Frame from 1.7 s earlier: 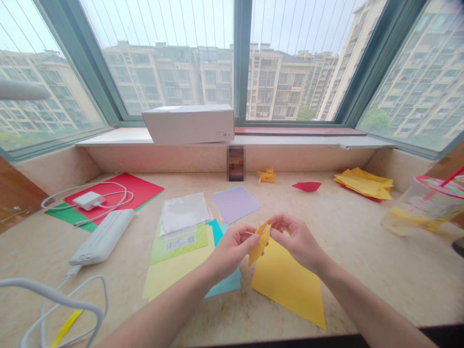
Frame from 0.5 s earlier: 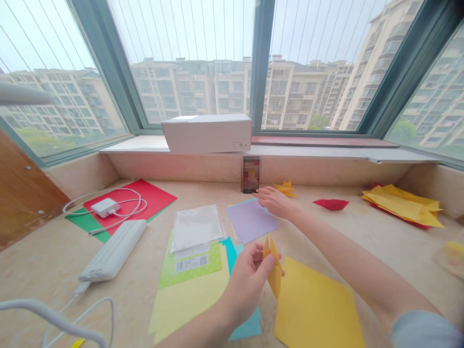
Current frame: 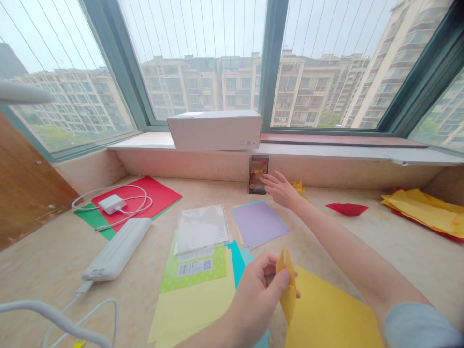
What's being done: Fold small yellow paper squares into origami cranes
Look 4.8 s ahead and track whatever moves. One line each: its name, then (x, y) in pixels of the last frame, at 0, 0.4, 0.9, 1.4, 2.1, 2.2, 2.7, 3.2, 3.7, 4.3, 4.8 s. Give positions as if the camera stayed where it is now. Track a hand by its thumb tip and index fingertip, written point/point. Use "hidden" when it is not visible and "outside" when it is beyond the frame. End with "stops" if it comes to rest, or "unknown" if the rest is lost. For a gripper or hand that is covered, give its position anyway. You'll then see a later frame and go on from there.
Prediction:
partly folded yellow origami crane: (288, 288) (289, 288) (290, 290) (290, 291) (285, 282) (283, 278) (284, 279) (287, 279) (289, 278) (288, 282) (290, 283)
left hand: (294, 270)/(293, 276) (295, 272)/(294, 279) (296, 274)/(295, 279) (297, 274)/(295, 280) (294, 269)/(292, 271) (292, 267)/(289, 269) (297, 272)/(288, 269) (302, 275)/(292, 272) (301, 277)/(291, 279) (303, 279)/(297, 278) (300, 277)/(296, 276)
right hand: (270, 191)/(266, 194) (267, 201)/(264, 204) (271, 197)/(267, 202) (265, 190)/(263, 193) (269, 196)/(264, 199) (278, 206)/(273, 210) (287, 261)/(282, 244) (298, 267)/(294, 254) (298, 273)/(294, 271) (303, 270)/(301, 270) (305, 272)/(302, 272)

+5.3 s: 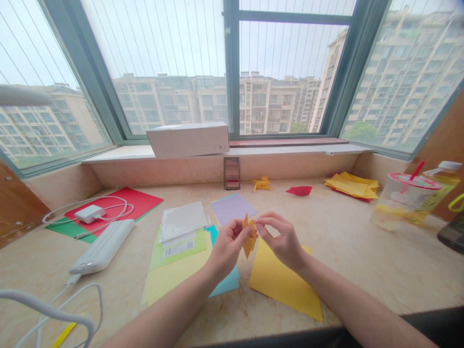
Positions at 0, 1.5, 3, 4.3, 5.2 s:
partly folded yellow origami crane: (249, 237) (245, 239) (247, 245) (245, 244) (234, 236)
left hand: (254, 227)/(254, 230) (248, 223)/(249, 229) (254, 229)/(254, 234) (253, 227)/(253, 235) (234, 216)/(241, 226)
right hand: (257, 227)/(252, 226) (256, 225)/(253, 225) (258, 231)/(255, 231) (266, 219)/(260, 217) (225, 180)/(241, 168)

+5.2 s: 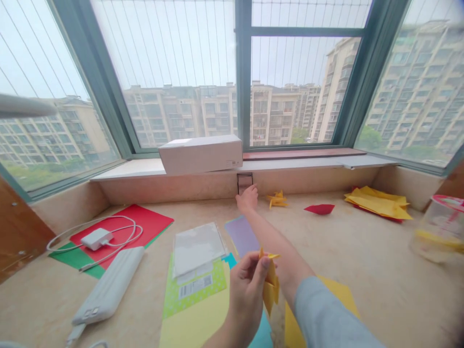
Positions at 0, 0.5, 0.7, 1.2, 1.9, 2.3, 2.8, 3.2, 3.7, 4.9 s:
partly folded yellow origami crane: (270, 281) (269, 275) (277, 279) (278, 275) (280, 275) (282, 258) (282, 269) (283, 268) (282, 275) (288, 284)
black smartphone: (245, 186) (313, 203) (380, 233) (405, 257) (425, 275) stops
left hand: (268, 256)/(273, 264) (270, 253)/(270, 258) (281, 259)/(277, 262) (285, 256)/(278, 260) (286, 257)/(281, 262) (289, 241)/(283, 244) (290, 254)/(284, 262) (290, 255)/(286, 259) (286, 254)/(286, 263) (298, 268)/(295, 275)
right hand: (239, 196)/(256, 183) (313, 218)/(326, 194) (382, 250)/(392, 226) (416, 276)/(414, 257) (360, 272)/(346, 246) (285, 248)/(277, 240) (291, 260)/(287, 262) (290, 256)/(286, 255) (291, 258)/(287, 255) (293, 260)/(289, 257)

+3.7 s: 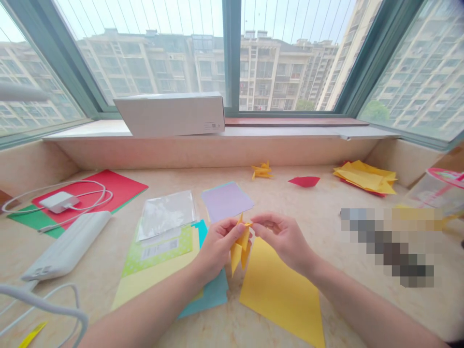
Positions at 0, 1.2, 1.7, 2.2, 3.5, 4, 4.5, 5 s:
partly folded yellow origami crane: (241, 244) (244, 253) (243, 256) (242, 256) (238, 247) (240, 243) (240, 249) (240, 248)
left hand: (247, 225)/(249, 232) (256, 238)/(254, 244) (256, 243)/(251, 250) (255, 241)/(251, 248) (248, 227)/(248, 238) (247, 231)/(251, 236) (248, 232)/(252, 238) (246, 228)/(248, 231)
right hand: (253, 228)/(251, 225) (254, 230)/(251, 227) (255, 233)/(256, 235) (256, 231)/(255, 233) (253, 236)/(249, 235) (254, 236)/(251, 235) stops

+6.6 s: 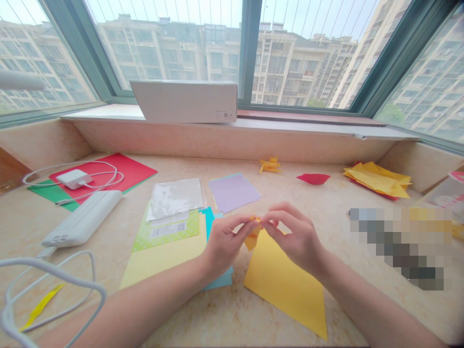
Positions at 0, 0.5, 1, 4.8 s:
partly folded yellow origami crane: (252, 234) (254, 231) (257, 223) (256, 236)
left hand: (258, 222)/(261, 222) (257, 222)/(263, 220) (255, 224)/(264, 220) (257, 232)/(259, 231)
right hand: (267, 223)/(261, 225) (264, 221)/(265, 224) (262, 221)/(262, 223) (263, 232)/(265, 231)

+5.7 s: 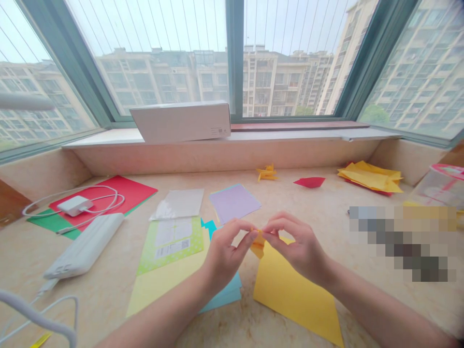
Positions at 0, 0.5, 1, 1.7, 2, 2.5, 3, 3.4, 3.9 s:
partly folded yellow origami crane: (258, 244) (260, 243) (261, 242) (258, 248) (257, 253) (255, 253) (258, 246) (258, 246) (253, 238)
left hand: (255, 232)/(256, 236) (256, 233)/(258, 235) (257, 232)/(259, 234) (261, 231)/(263, 238) (264, 235)/(263, 250) (258, 233)/(260, 240) (256, 231)/(256, 234) (260, 231)/(254, 232) (252, 216)/(251, 219)
right hand: (266, 236)/(265, 236) (264, 234)/(263, 236) (264, 234)/(263, 239) (263, 230)/(263, 238) (264, 231)/(265, 238) (262, 235)/(264, 241) (260, 234)/(263, 238) (260, 233)/(259, 235) (256, 238)/(251, 230)

